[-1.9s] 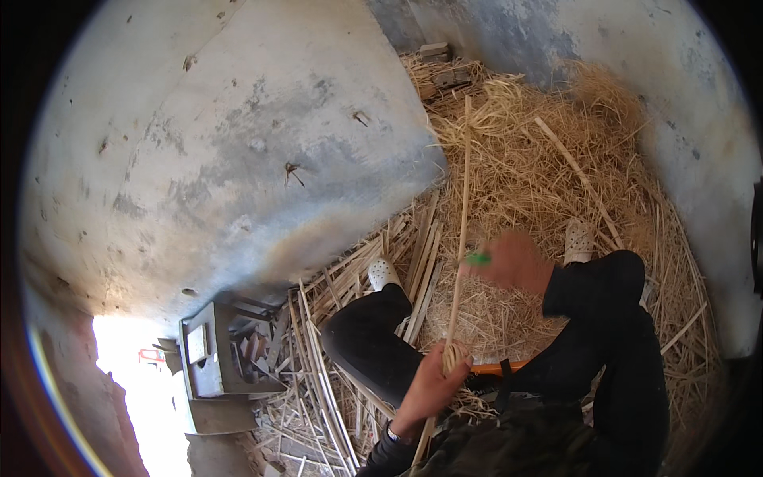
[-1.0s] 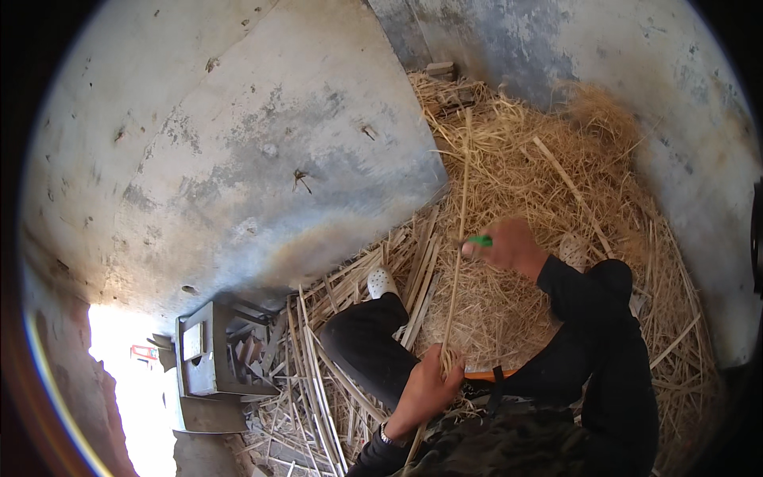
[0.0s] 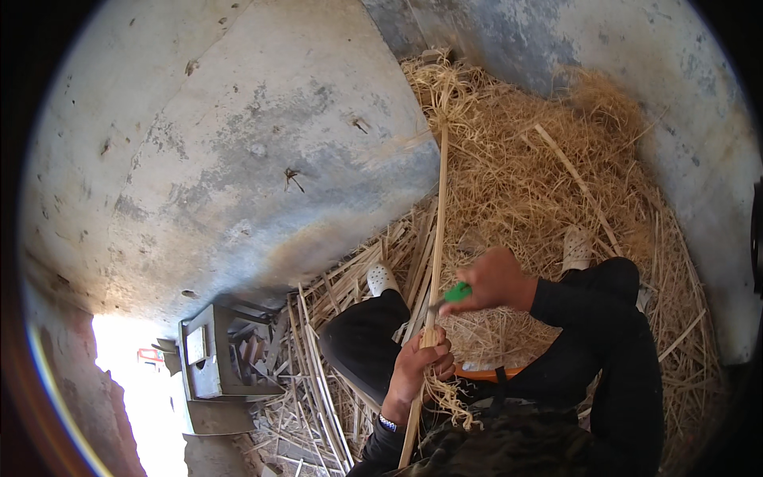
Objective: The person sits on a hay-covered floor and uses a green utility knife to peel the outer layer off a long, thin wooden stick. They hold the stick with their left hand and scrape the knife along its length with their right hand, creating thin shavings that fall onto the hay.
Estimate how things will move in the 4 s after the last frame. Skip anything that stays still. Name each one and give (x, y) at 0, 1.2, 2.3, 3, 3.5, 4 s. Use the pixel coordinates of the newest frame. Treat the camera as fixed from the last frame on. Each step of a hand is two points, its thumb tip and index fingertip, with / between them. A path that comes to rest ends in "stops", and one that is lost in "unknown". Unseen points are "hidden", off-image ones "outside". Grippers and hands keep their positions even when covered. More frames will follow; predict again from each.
green utility knife: (457, 293) (461, 281) (454, 312) (464, 255) (475, 223) (481, 217)
long thin wooden stick: (436, 272) (445, 282) (445, 285) (442, 286) (450, 278) (458, 275)
left hand: (443, 352)/(441, 341) (456, 371)/(449, 360) (453, 363)/(442, 350) (454, 368)/(444, 352) (457, 374)/(442, 358) (462, 397)/(450, 381)
right hand: (443, 296)/(480, 276) (450, 281)/(488, 271) (446, 315)/(485, 298) (454, 260)/(493, 260) (461, 240)/(498, 239) (474, 216)/(509, 220)

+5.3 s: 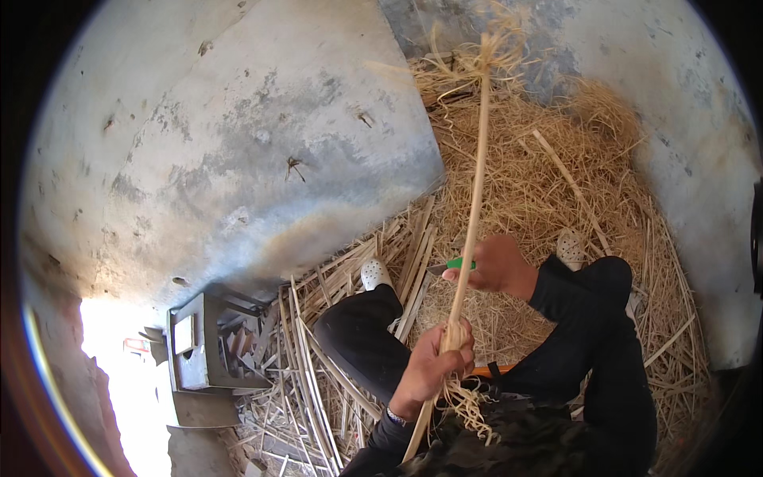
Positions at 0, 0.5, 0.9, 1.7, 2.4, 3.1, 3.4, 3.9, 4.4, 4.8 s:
green utility knife: (457, 265) (466, 265) (465, 281) (475, 235) (520, 161) (461, 291) (460, 287) (459, 277) (494, 189) (487, 222)
long thin wooden stick: (469, 250) (450, 252) (455, 253) (453, 268) (484, 277) (451, 262) (449, 264) (445, 267) (468, 273) (447, 271)
left hand: (463, 356)/(461, 338) (451, 348)/(451, 329) (457, 348)/(455, 332) (459, 349)/(453, 331) (468, 393)/(465, 375) (438, 351)/(438, 337) (424, 353)/(429, 341) (413, 349)/(423, 346) (425, 377)/(436, 368) (427, 366)/(438, 352)
right hand: (454, 265)/(486, 258) (455, 273)/(491, 260) (455, 286)/(486, 270) (458, 263)/(487, 257) (495, 161)/(525, 183) (452, 295)/(487, 277) (447, 299)/(483, 284) (449, 305)/(480, 280) (481, 200)/(511, 209) (474, 240)/(504, 239)

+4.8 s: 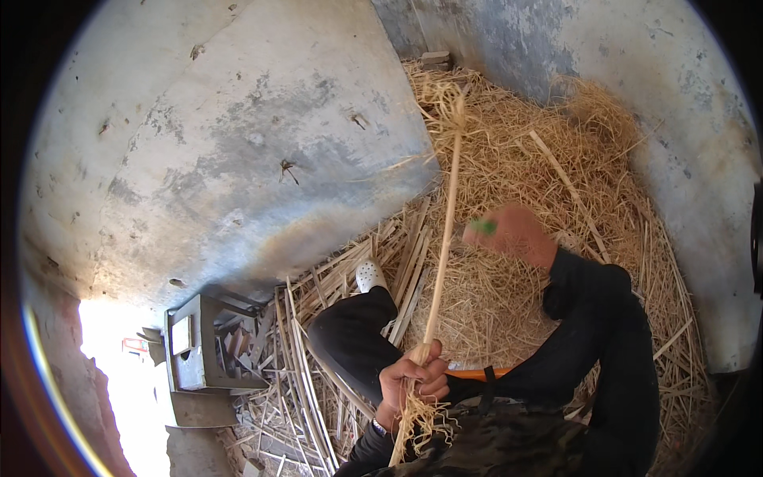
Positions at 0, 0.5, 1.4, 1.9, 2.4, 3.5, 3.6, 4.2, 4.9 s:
green utility knife: (482, 227) (456, 286) (459, 280) (499, 193) (463, 286) (503, 172) (512, 166) (471, 263) (484, 200)
long thin wooden stick: (440, 277) (439, 276) (446, 272) (450, 287) (446, 271) (467, 275) (471, 276) (448, 263) (451, 282)
left hand: (418, 372)/(430, 358) (417, 370)/(427, 353) (419, 376)/(427, 361) (432, 387)/(439, 370) (429, 376)/(436, 355) (440, 398)/(448, 376) (442, 404)/(451, 381) (434, 379)/(438, 356) (438, 394)/(443, 371)
right hand: (468, 245)/(500, 243) (442, 307)/(473, 288) (451, 286)/(481, 274) (482, 203)/(508, 220) (450, 285)/(483, 275) (489, 182)/(519, 196) (499, 164)/(527, 183) (454, 292)/(486, 276) (463, 223)/(496, 232)

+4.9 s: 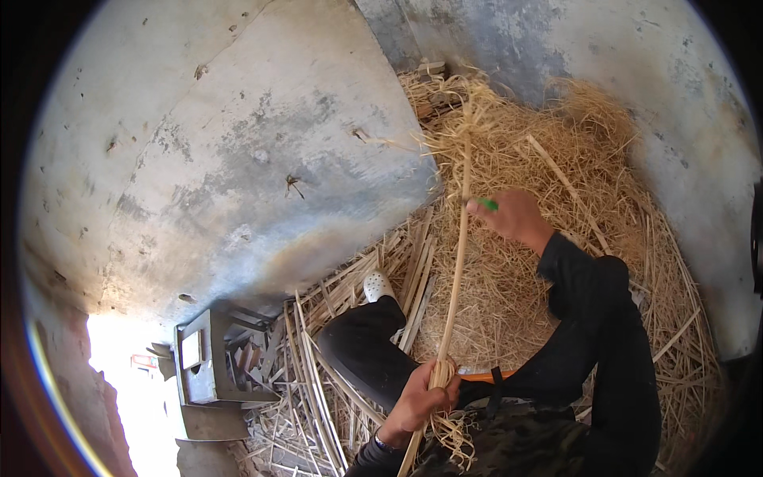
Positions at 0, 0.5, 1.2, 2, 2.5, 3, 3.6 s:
green utility knife: (486, 204) (517, 176) (463, 266) (462, 267) (470, 237) (523, 162) (475, 240)
long thin wooden stick: (457, 284) (484, 293) (440, 285) (437, 289) (441, 297) (471, 298) (452, 283)
left hand: (447, 393)/(451, 371) (466, 407)/(469, 392) (450, 367)/(445, 347) (447, 364)/(427, 357) (444, 366)/(429, 358) (454, 396)/(440, 382) (454, 365)/(451, 348)
right hand: (467, 227)/(499, 235) (502, 169)/(530, 192) (451, 292)/(489, 278) (449, 285)/(486, 279) (454, 265)/(490, 258) (508, 171)/(531, 184) (461, 266)/(498, 262)

